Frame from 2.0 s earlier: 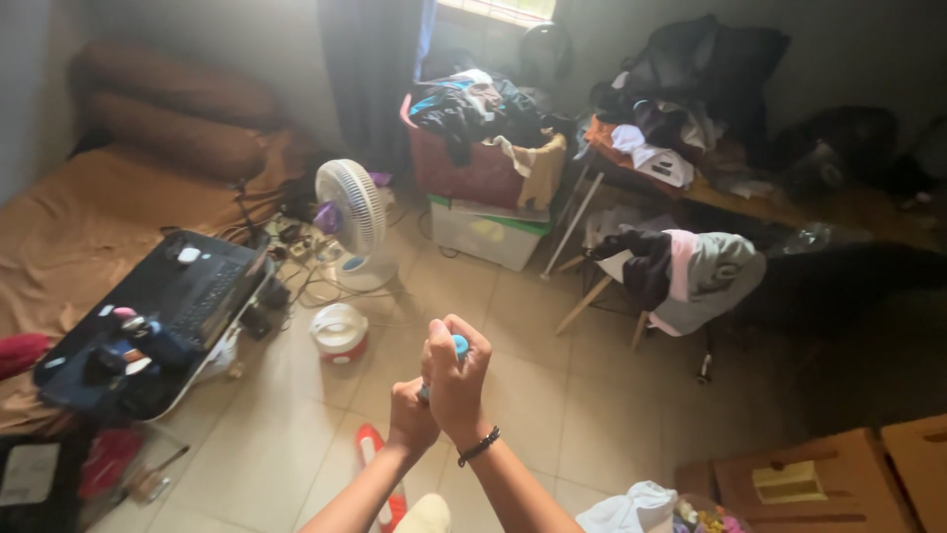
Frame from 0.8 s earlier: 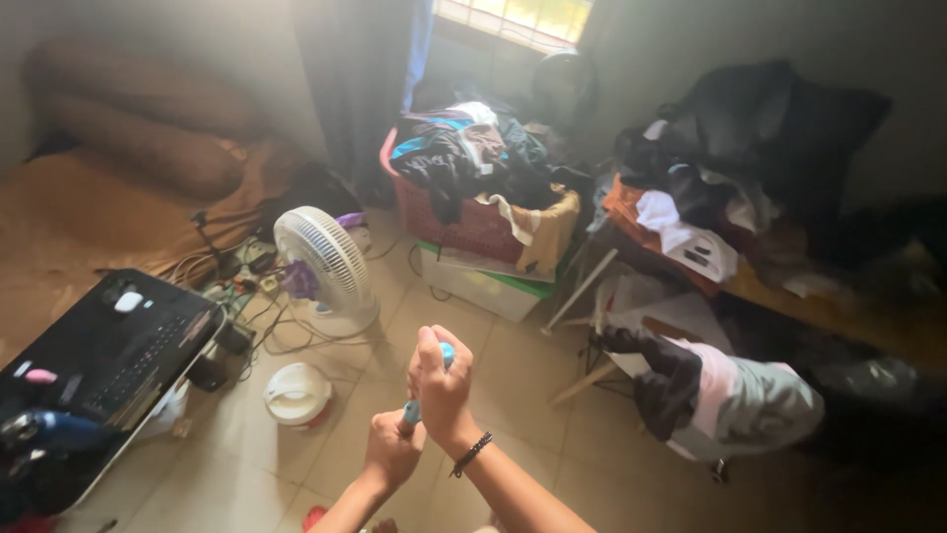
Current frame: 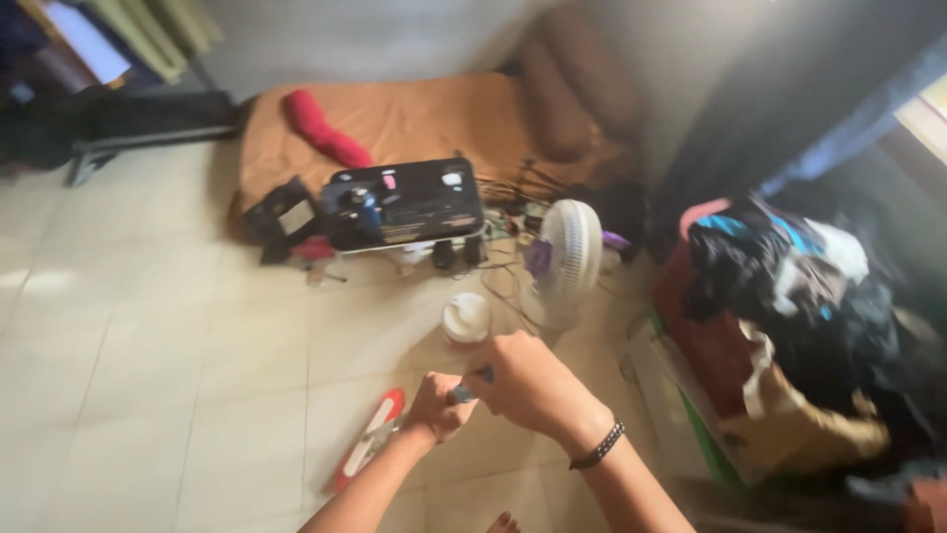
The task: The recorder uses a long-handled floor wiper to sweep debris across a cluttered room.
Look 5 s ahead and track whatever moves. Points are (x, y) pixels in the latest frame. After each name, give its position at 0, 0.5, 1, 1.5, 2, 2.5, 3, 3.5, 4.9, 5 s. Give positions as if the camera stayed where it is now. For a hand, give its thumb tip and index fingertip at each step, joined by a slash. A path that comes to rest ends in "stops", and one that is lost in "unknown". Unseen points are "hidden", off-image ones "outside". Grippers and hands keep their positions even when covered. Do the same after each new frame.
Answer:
long-handled floor wiper with red head and blue grip: (400, 423) (386, 506) (390, 527) outside outside outside outside outside (326, 435) (328, 393)
left hand: (475, 395)/(464, 401) (465, 476)/(448, 481) (448, 509)/(432, 518) (451, 510)/(439, 513) outside outside outside outside (400, 392)/(400, 399) (398, 374)/(393, 384)
right hand: (471, 381)/(468, 376) (485, 525)/(480, 526) outside outside outside outside outside outside (414, 405)/(391, 406) (407, 398)/(388, 388)

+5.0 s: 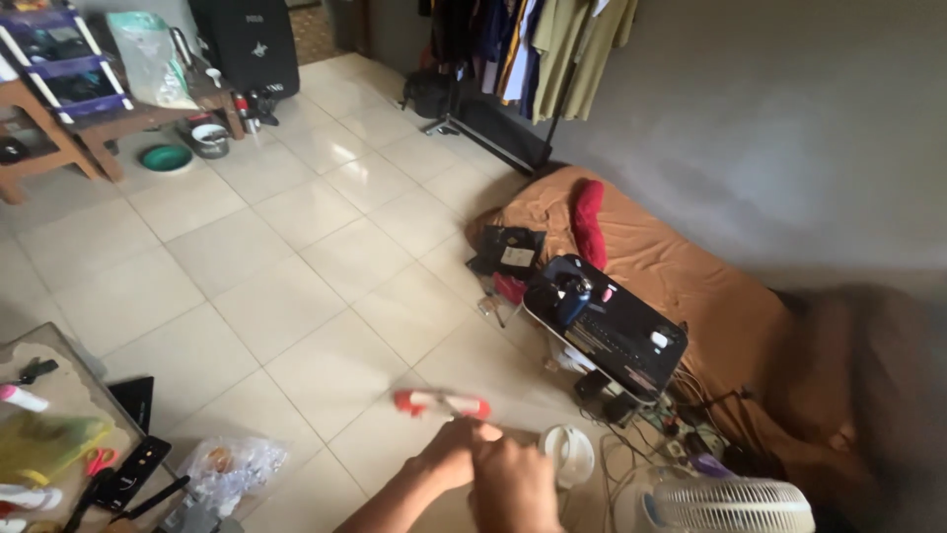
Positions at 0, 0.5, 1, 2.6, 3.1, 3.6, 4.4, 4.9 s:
long-handled floor wiper with red head and blue grip: (450, 410) (526, 365) (574, 316) (549, 255) (561, 258) (565, 241) (573, 290) (590, 319)
left hand: (500, 451)/(489, 454) (569, 386)/(553, 394) (595, 350)/(582, 354) (560, 292)/(560, 287) (567, 290)/(569, 286) (573, 289)/(573, 281) (586, 308)/(585, 309) (596, 319)/(585, 323)
right hand: (492, 476)/(487, 453) (599, 418)/(576, 386) (590, 377)/(590, 363) (548, 206)/(554, 211) (549, 202)/(553, 225) (559, 182)/(562, 213) (568, 231)/(565, 249) (583, 268)/(580, 283)

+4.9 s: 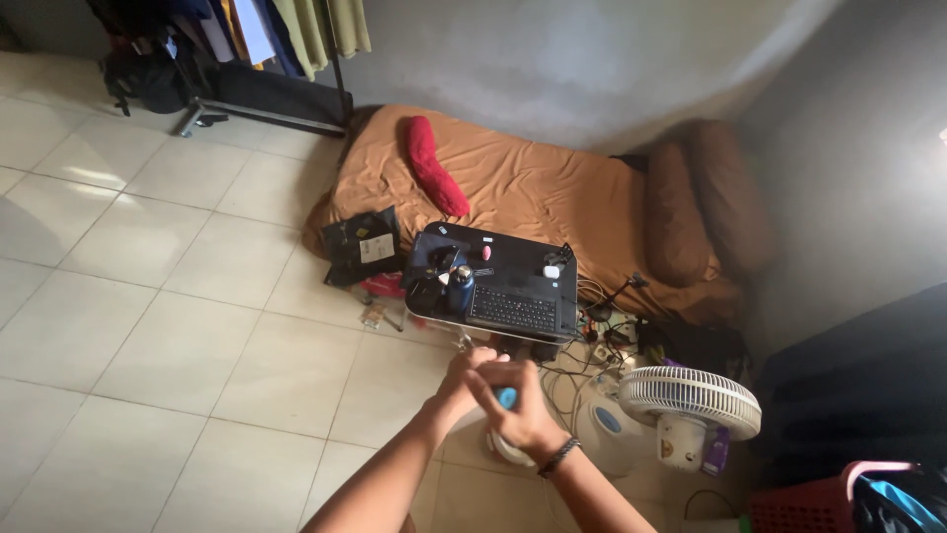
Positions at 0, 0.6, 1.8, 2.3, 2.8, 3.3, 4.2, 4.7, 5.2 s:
long-handled floor wiper with red head and blue grip: (499, 391) (478, 358) (406, 349) (315, 318) (288, 297) (262, 271) (29, 288) outside outside
left hand: (497, 353)/(488, 363) (494, 368)/(485, 366) (438, 352)/(440, 354) (347, 312)/(346, 316) (324, 303)/(317, 318) (315, 280)/(304, 287) (112, 295)/(83, 285) outside outside
right hand: (471, 377)/(476, 394) (489, 302)/(484, 340) (375, 278)/(393, 310) (314, 241)/(317, 274) (211, 217)/(243, 254) (234, 229)/(243, 241) outside outside outside

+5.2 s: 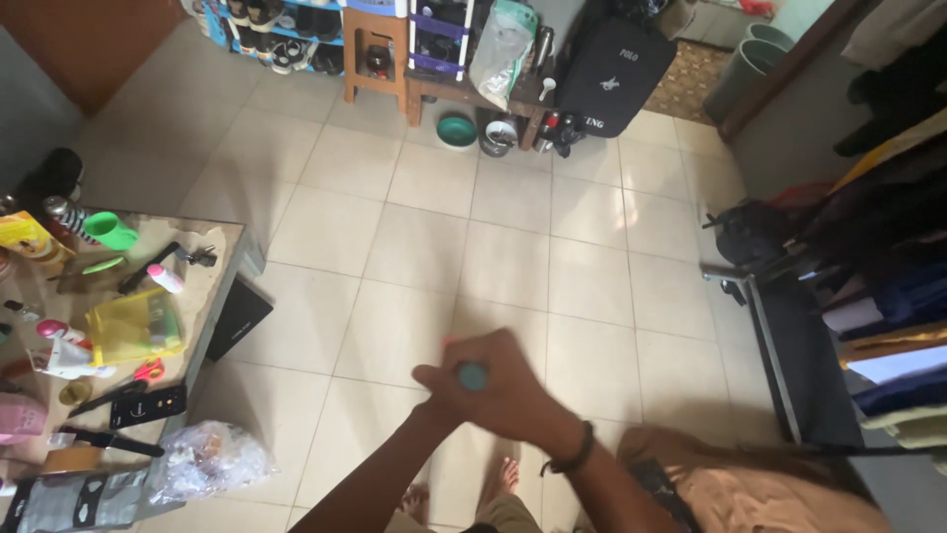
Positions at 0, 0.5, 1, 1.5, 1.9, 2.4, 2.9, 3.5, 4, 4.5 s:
long-handled floor wiper with red head and blue grip: (471, 376) (595, 330) (651, 278) (661, 270) (630, 216) (570, 166) (597, 141) (650, 139) (732, 111) (701, 111)
left hand: (489, 368)/(497, 359) (586, 332)/(590, 306) (609, 304)/(619, 300) (649, 280)/(639, 273) (600, 246)/(607, 235) (576, 180)/(569, 189) (579, 167)/(592, 167) (647, 167)/(646, 164) (721, 145)/(716, 137) (698, 140)/(698, 137)
right hand: (424, 375)/(450, 393) (587, 315)/(599, 333) (616, 303)/(624, 309) (682, 232)/(706, 254) (598, 231)/(607, 232) (579, 109)/(605, 123) (562, 157)/(569, 159) (665, 100)/(669, 106) (741, 72)/(761, 76) (711, 81)/(713, 84)

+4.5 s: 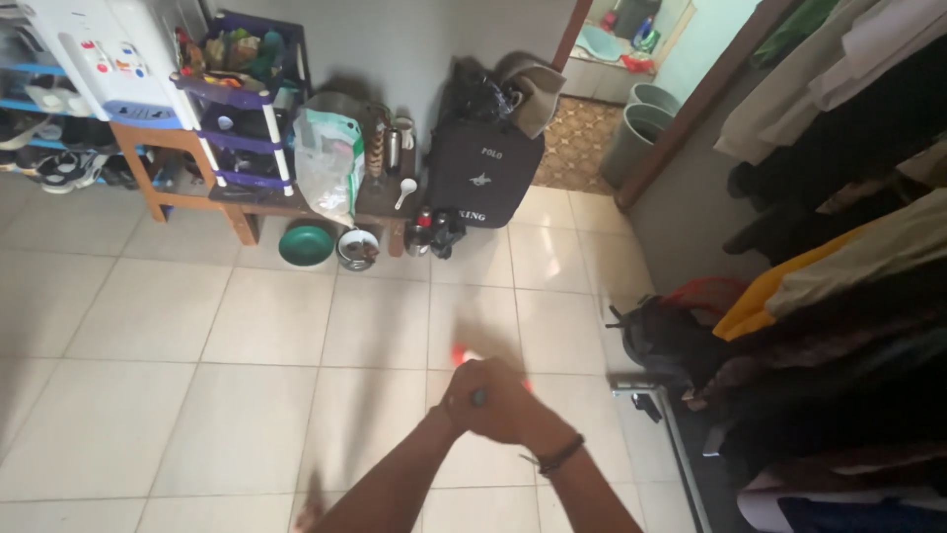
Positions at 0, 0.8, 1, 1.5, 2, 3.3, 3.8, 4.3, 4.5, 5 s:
long-handled floor wiper with red head and blue grip: (479, 391) (196, 421) (249, 345) (249, 288) (233, 340) (366, 259) (324, 289) (317, 242) (260, 234) outside
left hand: (504, 394)/(506, 386) (312, 377)/(297, 382) (346, 307)/(338, 306) (296, 319)/(295, 298) (323, 304)/(323, 302) (405, 278)/(415, 270) (372, 269)/(371, 266) (372, 263)/(365, 254) (341, 255)/(332, 235) (104, 279)/(102, 277)
right hand: (451, 406)/(456, 410) (295, 343)/(300, 359) (284, 268)/(303, 290) (162, 281)/(197, 289) (287, 265)/(287, 261) (345, 238)/(359, 249) (341, 223)/(353, 238) (287, 226)/(311, 241) (221, 230)/(258, 237) outside/(11, 227)

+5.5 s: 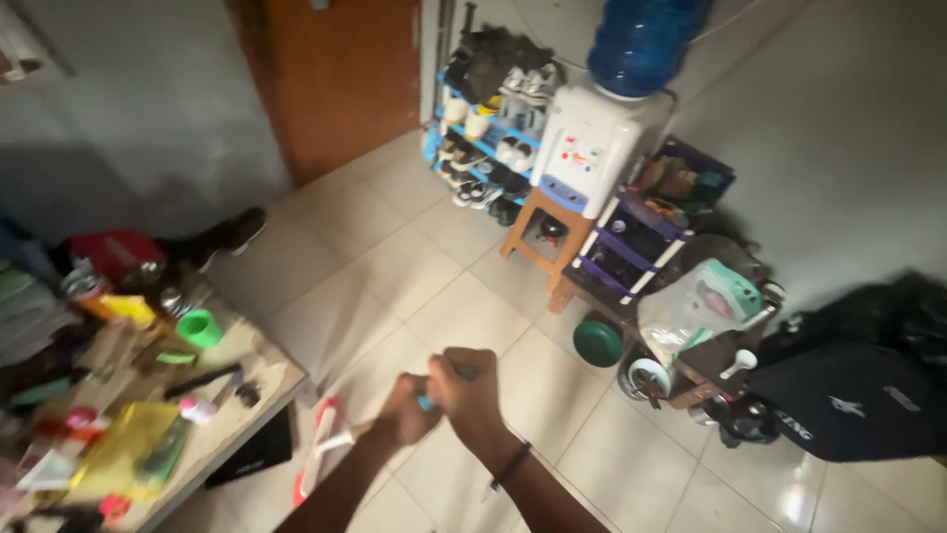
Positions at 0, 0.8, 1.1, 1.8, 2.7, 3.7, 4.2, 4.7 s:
long-handled floor wiper with red head and blue grip: (367, 428) (565, 399) (368, 428) (174, 406) (70, 467) (78, 472) (171, 441) (159, 417)
left hand: (440, 407)/(441, 405) (579, 451)/(583, 412) (463, 403)/(459, 410) (274, 360)/(271, 369) (195, 419)/(189, 422) (209, 449)/(202, 447) (287, 392)/(282, 402) (276, 393)/(276, 396)
right hand: (433, 362)/(444, 392) (518, 385)/(538, 411) (438, 357)/(453, 396) (208, 327)/(219, 354) (126, 382)/(138, 406) (157, 427)/(161, 452) (230, 353)/(236, 385) (236, 358)/(244, 388)

